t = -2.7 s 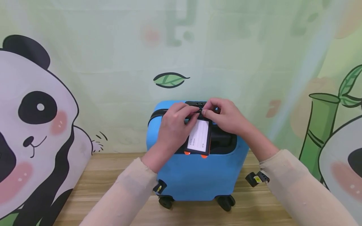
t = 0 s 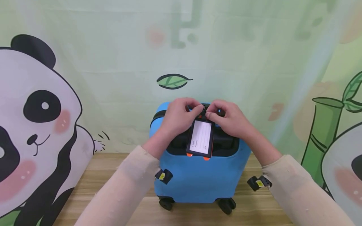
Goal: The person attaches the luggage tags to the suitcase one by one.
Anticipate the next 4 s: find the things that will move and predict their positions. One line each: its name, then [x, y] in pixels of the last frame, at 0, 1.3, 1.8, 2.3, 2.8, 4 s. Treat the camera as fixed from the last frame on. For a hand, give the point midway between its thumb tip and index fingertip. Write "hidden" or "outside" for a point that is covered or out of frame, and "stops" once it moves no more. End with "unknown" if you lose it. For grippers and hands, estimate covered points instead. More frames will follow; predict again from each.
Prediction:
left hand: [199, 109] [200, 109] [201, 110] [201, 109] [200, 109] [174, 119]
right hand: [203, 115] [204, 115] [203, 115] [204, 115] [204, 115] [230, 122]

